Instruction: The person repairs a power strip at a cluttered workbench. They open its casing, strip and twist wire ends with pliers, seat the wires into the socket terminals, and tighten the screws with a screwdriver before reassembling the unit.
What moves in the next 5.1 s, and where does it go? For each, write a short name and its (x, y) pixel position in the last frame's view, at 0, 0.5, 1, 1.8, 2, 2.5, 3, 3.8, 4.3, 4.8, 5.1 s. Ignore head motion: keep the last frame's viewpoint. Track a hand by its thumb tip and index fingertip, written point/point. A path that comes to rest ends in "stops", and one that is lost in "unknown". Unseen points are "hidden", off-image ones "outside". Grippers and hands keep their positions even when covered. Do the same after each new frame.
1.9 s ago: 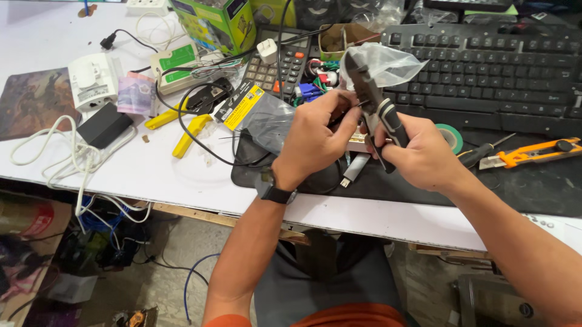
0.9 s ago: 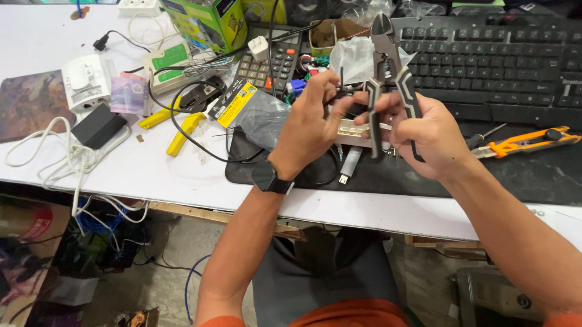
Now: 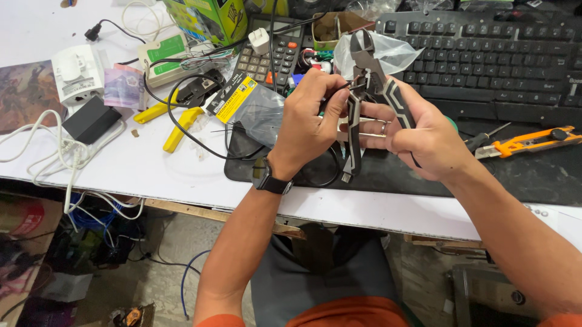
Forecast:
black and grey wire-stripping pliers: (373, 84) (367, 87) (365, 92) (365, 101) (366, 100) (368, 101) (396, 85) (434, 125) (431, 128) (434, 119) (434, 119)
black power cable: (340, 89) (343, 92) (343, 92) (340, 106) (341, 106) (340, 107) (342, 96) (372, 111) (349, 99) (362, 100) (364, 93)
white power strip casing: (364, 129) (364, 129) (364, 129) (364, 129) (364, 129) (364, 129) (364, 129) (381, 126) (350, 116) (359, 120) (325, 111)
left hand: (344, 92)/(341, 87) (350, 97)/(349, 89) (354, 95)/(352, 90) (352, 114)/(329, 116) (355, 115)/(328, 118) (357, 116)/(321, 119) (355, 109)/(334, 106) (377, 134)/(363, 120) (347, 129)/(337, 112) (356, 106)/(354, 107) (359, 98)/(362, 93)
right hand: (393, 144)/(369, 75) (386, 149)/(361, 79) (374, 142)/(362, 91) (379, 156)/(367, 127) (380, 157)/(363, 126) (382, 157)/(367, 123) (401, 129)/(396, 107) (450, 155)/(456, 126) (453, 152)/(460, 133) (415, 156)/(414, 147) (409, 156)/(410, 152)

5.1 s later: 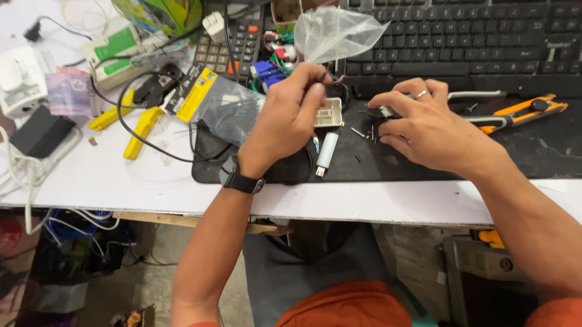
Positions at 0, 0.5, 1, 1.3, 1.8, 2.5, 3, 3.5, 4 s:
black power cable: (327, 80) (382, 84) (375, 79) (382, 80) (384, 81) (380, 78) (375, 75) stops
left hand: (322, 87)/(326, 80) (377, 96)/(385, 77) (377, 90)/(374, 66) (381, 88)/(379, 75) (385, 89)/(383, 76) (379, 83)/(382, 80) (375, 81)/(381, 85) stops
right hand: (386, 143)/(387, 139) (406, 94)/(401, 91) (398, 72)/(396, 73) (408, 63)/(399, 71) (400, 77)/(397, 80) (400, 75)/(393, 81) (392, 75)/(387, 79) (394, 79)/(391, 82) (392, 73)/(387, 75)

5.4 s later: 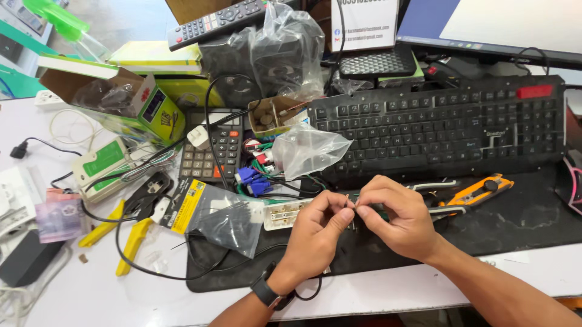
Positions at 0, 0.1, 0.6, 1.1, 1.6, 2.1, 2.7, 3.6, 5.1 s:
black power cable: (350, 206) (354, 212) (350, 219) (346, 210) (358, 226) (360, 218) (362, 231) (358, 228) (354, 228)
left hand: (351, 212)/(352, 210) (352, 218)/(353, 214) (348, 223)/(350, 219) (342, 217)/(343, 213) (356, 234)/(357, 227) (358, 222)/(362, 219) (360, 237)/(364, 231) (358, 235)/(360, 230) (354, 235)/(354, 227)
right hand: (360, 210)/(360, 205) (365, 216)/(364, 211) (364, 225)/(365, 222) (354, 205)/(357, 200) (372, 227)/(367, 226) (380, 213)/(375, 218) (376, 224)/(372, 229) (369, 229)/(371, 230) (368, 229)/(366, 224)

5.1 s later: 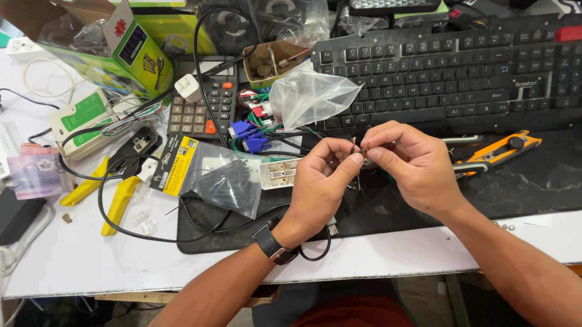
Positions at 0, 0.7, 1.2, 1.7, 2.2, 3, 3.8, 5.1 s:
black power cable: (358, 152) (361, 153) (363, 156) (363, 157) (362, 160) (433, 168) (446, 179) hidden
left hand: (358, 159)/(358, 152) (360, 161)/(359, 158) (363, 164)/(363, 161) (363, 162)/(368, 160) (357, 162)/(364, 166) (424, 171)/(427, 166) (438, 182)/(441, 176) unknown
right hand: (374, 153)/(371, 147) (372, 156)/(371, 136) (374, 155)/(374, 152) (372, 161)/(373, 156) (373, 165)/(377, 158) (514, 146)/(515, 138) outside outside

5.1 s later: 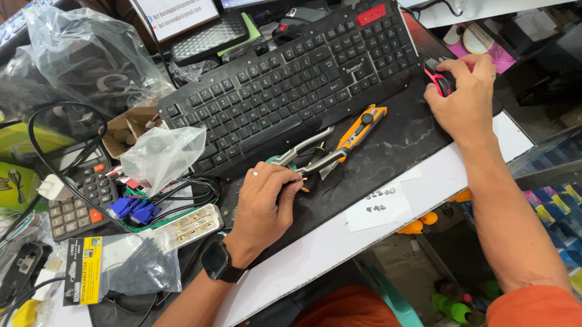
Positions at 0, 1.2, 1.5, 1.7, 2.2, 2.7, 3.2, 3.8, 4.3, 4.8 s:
black power cable: hidden (297, 180) (296, 179) (293, 180) (246, 177) (213, 173) (231, 176) (241, 175) (233, 174) (241, 173)
right hand: (430, 83)/(438, 66) (425, 85)/(435, 69) (422, 83)/(434, 68) (426, 80)/(433, 69) (331, 126)/(325, 118) (235, 177)/(215, 172) (243, 175)/(241, 174) (257, 171)/(259, 176) (247, 177)/(245, 173) (259, 170)/(262, 173)

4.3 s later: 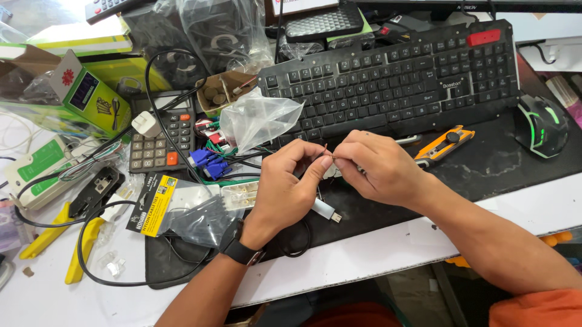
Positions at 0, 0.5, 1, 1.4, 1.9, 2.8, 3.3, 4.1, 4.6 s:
black and grey wire-stripping pliers: (409, 148) (409, 148) (409, 148) (409, 148) (409, 148) (370, 155) (403, 167) stops
black power cable: (327, 154) (335, 156) (329, 150) (305, 137) (292, 151) (273, 161) (284, 164) (307, 153) (311, 155)
left hand: (329, 159)/(326, 156) (331, 163)/(329, 155) (322, 157)/(331, 132) (299, 144)/(302, 120) (287, 160)/(291, 140) (266, 167)/(272, 150) (284, 173)/(284, 155) (300, 165)/(300, 145) (306, 166)/(310, 148)
right hand: (339, 162)/(341, 157) (347, 159)/(349, 163) (349, 157)/(349, 159) (332, 175)/(328, 171) (313, 192)/(307, 184) (337, 187)/(304, 177) (325, 201)/(323, 191) (324, 164)/(321, 158) (322, 154)/(320, 152)

